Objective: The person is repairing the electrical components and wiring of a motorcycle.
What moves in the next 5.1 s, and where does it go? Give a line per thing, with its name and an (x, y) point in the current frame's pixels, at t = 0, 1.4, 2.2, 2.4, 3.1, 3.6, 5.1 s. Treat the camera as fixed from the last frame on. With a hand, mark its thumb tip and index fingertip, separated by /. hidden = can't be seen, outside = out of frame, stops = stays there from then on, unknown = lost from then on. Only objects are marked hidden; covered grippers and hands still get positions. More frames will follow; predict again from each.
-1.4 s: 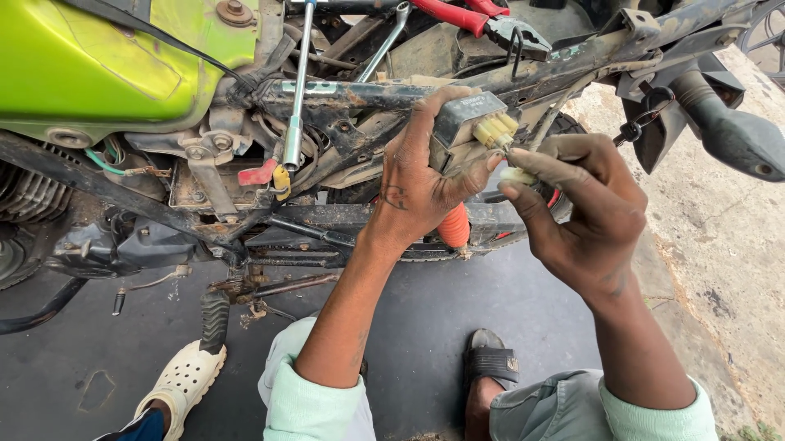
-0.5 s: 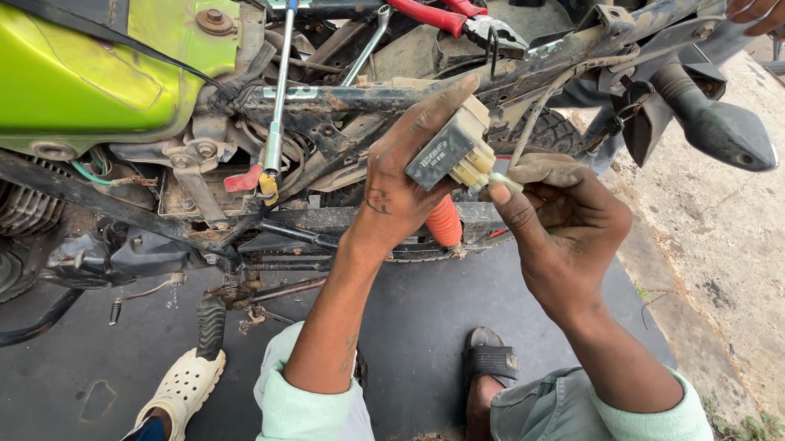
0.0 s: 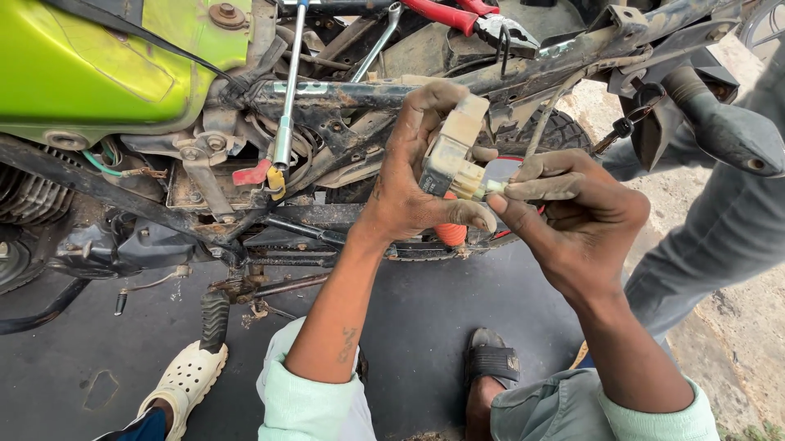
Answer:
white wiring connector plug: (494, 189) (472, 197) (466, 196) (466, 196) (469, 195) (469, 197) (473, 190)
left hand: (486, 220)/(463, 103) (484, 204)/(467, 124) (490, 182)/(479, 126) (488, 177)/(482, 124) (490, 172)/(482, 119) (491, 173)/(487, 127) (489, 172)/(462, 130)
right hand: (504, 197)/(521, 187) (470, 220)/(481, 193) (457, 211)/(474, 196) (457, 209)/(474, 193) (467, 209)/(478, 187) (467, 211)/(478, 196) (473, 213)/(492, 174)

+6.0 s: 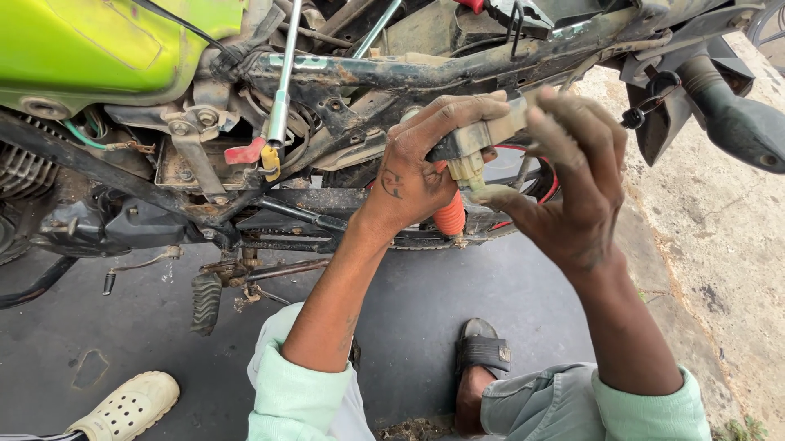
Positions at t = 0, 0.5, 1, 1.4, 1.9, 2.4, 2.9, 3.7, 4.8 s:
grey CDI ignition module: (476, 137) (489, 131) (481, 134) (483, 136) (483, 133) (484, 130) (489, 129) (492, 127) (485, 107)
white wiring connector plug: (475, 184) (501, 172) (491, 174) (489, 175) (489, 173) (489, 169) (494, 167) (498, 163) (543, 127)
left hand: (498, 157)/(501, 108) (494, 196)/(499, 116) (482, 188)/(490, 116) (480, 190)/(491, 116) (482, 188)/(489, 113) (487, 179)/(485, 110) (494, 179)/(484, 107) (493, 175)/(491, 95) (498, 148)/(471, 80)
right hand: (474, 193)/(511, 129) (503, 184)/(523, 105) (497, 182)/(514, 116) (497, 179)/(521, 113) (487, 186)/(544, 114) (491, 180)/(547, 119) (497, 178)/(554, 129) (506, 174)/(550, 128) (519, 146)/(548, 107)

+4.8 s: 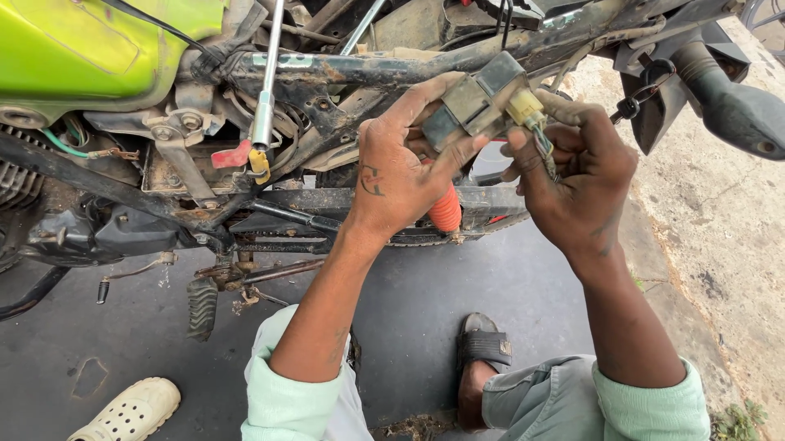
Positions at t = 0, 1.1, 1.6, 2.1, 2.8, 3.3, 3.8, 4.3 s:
grey CDI ignition module: (475, 102) (481, 126) (547, 81) (511, 88) (500, 103) (546, 98) (532, 60) (519, 66)
white wiring connector plug: (535, 120) (524, 140) (586, 120) hidden hidden hidden (493, 97) (486, 57)
left hand: (489, 144)/(460, 74) (507, 148)/(471, 95) (491, 123)/(495, 70) (461, 74)/(468, 24) (481, 116)/(491, 54) (513, 142)/(506, 54) (488, 98)/(467, 45) (496, 101)/(468, 29)
right hand: (511, 141)/(539, 99) (497, 160)/(514, 113) (558, 111)/(613, 89) (535, 150)/(559, 101) (513, 160)/(581, 51) (562, 128)/(560, 78) (573, 80)/(562, 77) (581, 41)/(559, 59)

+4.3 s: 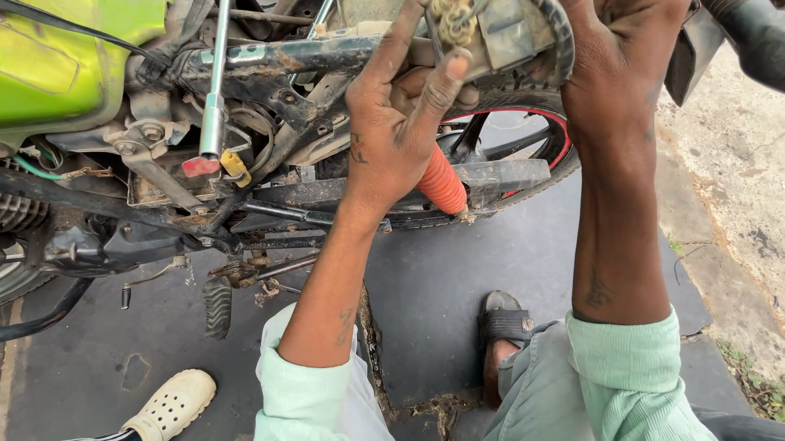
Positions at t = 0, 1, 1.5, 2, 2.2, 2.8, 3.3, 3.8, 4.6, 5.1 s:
grey CDI ignition module: (493, 31) (491, 36) (483, 42) (493, 42) (490, 46) (491, 56) (479, 65) (494, 62) (492, 75) (505, 73)
white wiring connector plug: (454, 25) (456, 16) (472, 23) (492, 44) (487, 58) (472, 117) (460, 124) (481, 122) (484, 133) (479, 135)
left hand: (462, 76)/outside (473, 80)/(417, 5) (464, 84)/(423, 8) (461, 89)/(451, 30) (468, 91)/(462, 48) (467, 101)/(459, 58) (466, 106)/(459, 69) (465, 111)/(460, 56) (458, 107)/(429, 50) (449, 88)/(477, 85)
right hand: outside/(545, 15) outside (551, 2)/(554, 42) (562, 24)/(566, 24) (556, 38)/outside (523, 78)/(510, 30) (467, 72)/(481, 39) (489, 43)/(500, 47) (490, 61)/(499, 54) (498, 61)/(491, 60)

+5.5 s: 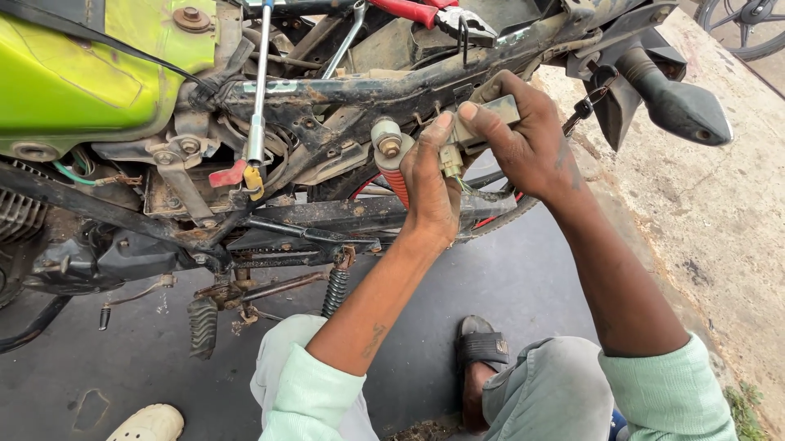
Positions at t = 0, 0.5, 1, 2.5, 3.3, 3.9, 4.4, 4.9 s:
grey CDI ignition module: (478, 123) (482, 122) (481, 128) (487, 149) (494, 79) (497, 63) (499, 56) (536, 39)
white wiring connector plug: (453, 169) (459, 165) (461, 173) hidden (462, 121) (519, 48) (511, 24) (513, 32)
left hand: (444, 124)/(464, 121) (458, 118)/(470, 118) (459, 128)/(471, 120) (505, 164)/(481, 142) (441, 106)/(455, 100) (474, 114)/(455, 58) (481, 127)/(443, 77) (477, 126)/(461, 88)
right hand: (471, 107)/(477, 112) (482, 98)/(484, 114) (491, 98)/(489, 120) (507, 129)/(494, 122) (512, 93)/(504, 80) (552, 44)/(517, 56) (537, 39)/(524, 24) (566, 35)/(545, 27)

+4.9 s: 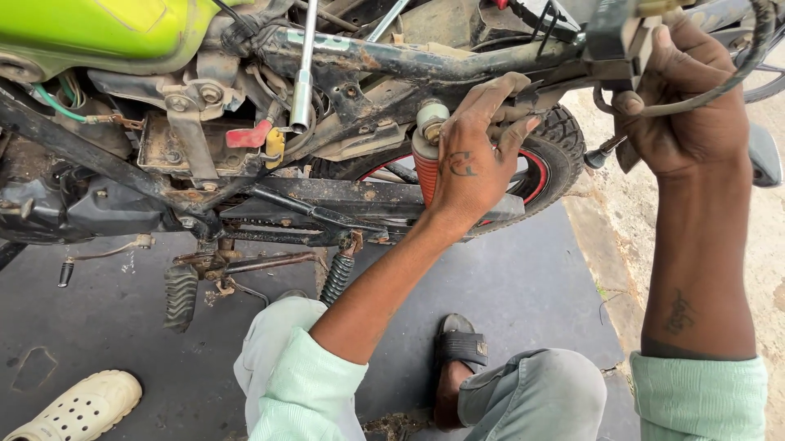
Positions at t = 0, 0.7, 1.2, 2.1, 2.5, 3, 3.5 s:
grey CDI ignition module: (623, 37) (579, 65) (591, 74) (599, 77) (602, 79) (593, 77) (544, 76)
white wiring connector plug: (601, 24) (600, 38) (620, 49) (652, 66) (641, 106) (650, 67) (573, 68)
left hand: (529, 122)/(521, 76) (528, 122)/(523, 81) (533, 126)/(521, 82) (533, 124)/(525, 83) (532, 129)/(526, 86) (534, 128)/(524, 84) (529, 124)/(523, 96)
right hand: (659, 39)/(637, 25) (629, 57)/(613, 41) (626, 67)/(613, 59) (634, 84)/(616, 69) (623, 93)/(627, 65) (642, 76)/(621, 75) (618, 69)/(610, 77)

